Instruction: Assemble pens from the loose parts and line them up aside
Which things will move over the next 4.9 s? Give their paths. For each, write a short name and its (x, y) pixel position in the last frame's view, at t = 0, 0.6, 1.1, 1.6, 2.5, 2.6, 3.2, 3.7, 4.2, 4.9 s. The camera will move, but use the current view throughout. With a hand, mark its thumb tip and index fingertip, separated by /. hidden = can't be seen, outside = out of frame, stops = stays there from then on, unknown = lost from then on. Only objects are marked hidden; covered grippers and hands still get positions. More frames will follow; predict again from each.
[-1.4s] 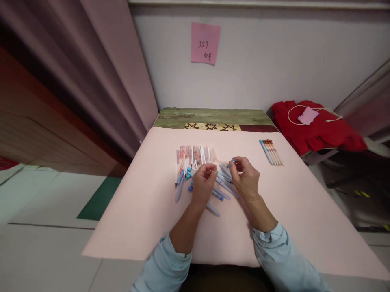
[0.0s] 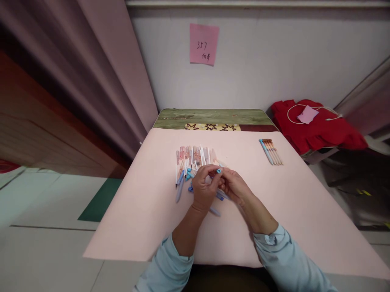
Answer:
short blue pen top section: (218, 171) (217, 169) (219, 166) (217, 166) (211, 172) (212, 172) (214, 173) (219, 166) (222, 167) (225, 167)
left hand: (220, 173)/(219, 169) (218, 173)/(217, 167) (214, 168)/(208, 162) (214, 169)/(213, 166) (211, 170)/(211, 173) (211, 170)/(213, 172) (214, 169)/(214, 173) (213, 168)/(213, 167) (219, 174)/(218, 169) (222, 176)/(221, 166)
right hand: (218, 168)/(216, 173) (222, 166)/(222, 169) (230, 164)/(230, 164) (224, 170)/(225, 162) (214, 183)/(217, 168) (214, 181)/(218, 166) (217, 176)/(214, 171) (229, 168)/(230, 162) (225, 165)/(223, 163) (223, 167)/(221, 164)

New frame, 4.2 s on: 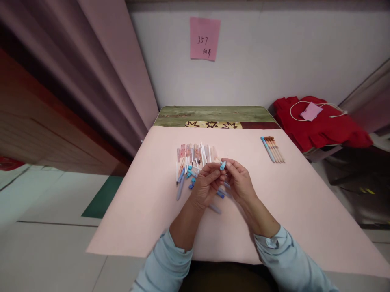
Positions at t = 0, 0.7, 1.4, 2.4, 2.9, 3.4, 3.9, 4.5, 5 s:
short blue pen top section: (223, 165) (226, 165) (214, 164) (194, 156) (195, 161) (197, 160) (201, 159) (205, 162) (214, 166)
left hand: (220, 172)/(219, 167) (222, 174)/(222, 164) (210, 165)/(211, 166) (190, 159)/(194, 155) (194, 159)/(194, 156) (194, 156)/(198, 159) (197, 159)/(200, 158) (203, 163)/(206, 159) (210, 164)/(214, 166)
right hand: (226, 163)/(223, 161) (223, 165)/(222, 162) (222, 173)/(234, 156) (247, 155)/(246, 154) (226, 181)/(224, 180) (225, 181)/(229, 183) (218, 174)/(216, 175) (224, 163)/(220, 162) (223, 166)/(218, 164)

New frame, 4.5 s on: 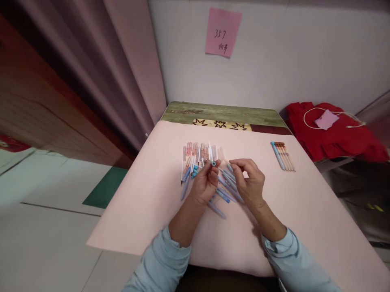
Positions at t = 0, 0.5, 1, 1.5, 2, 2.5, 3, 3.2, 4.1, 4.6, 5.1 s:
short blue pen top section: (213, 163) (222, 167) (221, 167) (220, 167) (204, 158) (200, 156) (202, 157) (202, 158) (205, 158) (207, 159) (210, 160)
thin white ink refill: (232, 178) (232, 178) (232, 178) (232, 178) (232, 178) (232, 178) (232, 178) (232, 178) (232, 178) (231, 178) (230, 164)
left hand: (210, 164)/(214, 160) (218, 166)/(222, 167) (219, 167)/(223, 168) (215, 165)/(220, 165) (199, 160)/(204, 157) (195, 157)/(200, 155) (197, 158)/(202, 154) (196, 158)/(202, 153) (208, 161)/(208, 154) (211, 163)/(212, 158) (214, 163)/(216, 161)
right hand: (234, 166)/(230, 164) (233, 170)/(227, 167) (231, 170)/(227, 166) (238, 167)/(236, 163) (246, 182)/(247, 186) (248, 183)/(253, 188) (249, 179)/(247, 182) (249, 180)/(247, 183) (244, 184)/(243, 188) (242, 184)/(241, 187) (241, 181)/(241, 184)

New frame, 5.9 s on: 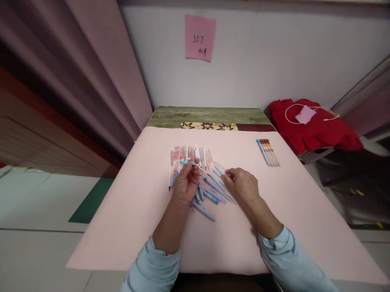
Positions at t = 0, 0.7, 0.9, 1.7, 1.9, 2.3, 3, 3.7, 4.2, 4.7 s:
short blue pen top section: (185, 162) (178, 162) (178, 163) (183, 163) (182, 163) (190, 164) (194, 152) (199, 153) stops
light blue pen barrel: (219, 174) (215, 177) (214, 178) (212, 177) (211, 177) (210, 177) (230, 157) (226, 165) stops
thin white ink refill: (202, 170) (197, 168) (196, 167) (201, 169) (201, 169) (203, 170) (224, 149) (212, 158) stops
left hand: (191, 164)/(193, 161) (185, 163)/(185, 161) (184, 162)/(184, 161) (189, 163)/(189, 162) (189, 163)/(189, 162) (196, 166)/(197, 163) (201, 153)/(202, 153) (207, 154)/(207, 155) (208, 156)/(210, 158) (209, 156)/(210, 158)
right hand: (227, 176)/(226, 178) (219, 180)/(219, 181) (220, 182)/(219, 183) (217, 181)/(217, 182) (216, 181)/(216, 182) (213, 182)/(213, 179) (233, 163)/(231, 164) (227, 169)/(226, 166) stops

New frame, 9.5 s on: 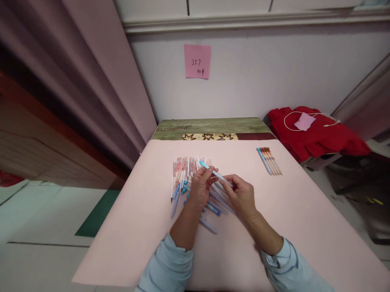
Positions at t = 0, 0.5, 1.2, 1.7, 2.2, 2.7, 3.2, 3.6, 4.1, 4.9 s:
left hand: (212, 169)/(213, 168) (212, 169)/(214, 168) (215, 170)/(218, 170) (212, 168)/(215, 168) (212, 168)/(214, 169) (211, 168)/(214, 170) (216, 170)/(216, 173) (217, 172)/(217, 174) stops
right hand: (223, 181)/(223, 181) (226, 181)/(223, 183) (227, 177)/(224, 185) (223, 181)/(223, 184) (221, 181)/(224, 181) (229, 176)/(222, 185) (219, 184)/(220, 186) (217, 185)/(219, 187) (220, 184)/(216, 189) (219, 185)/(220, 185)

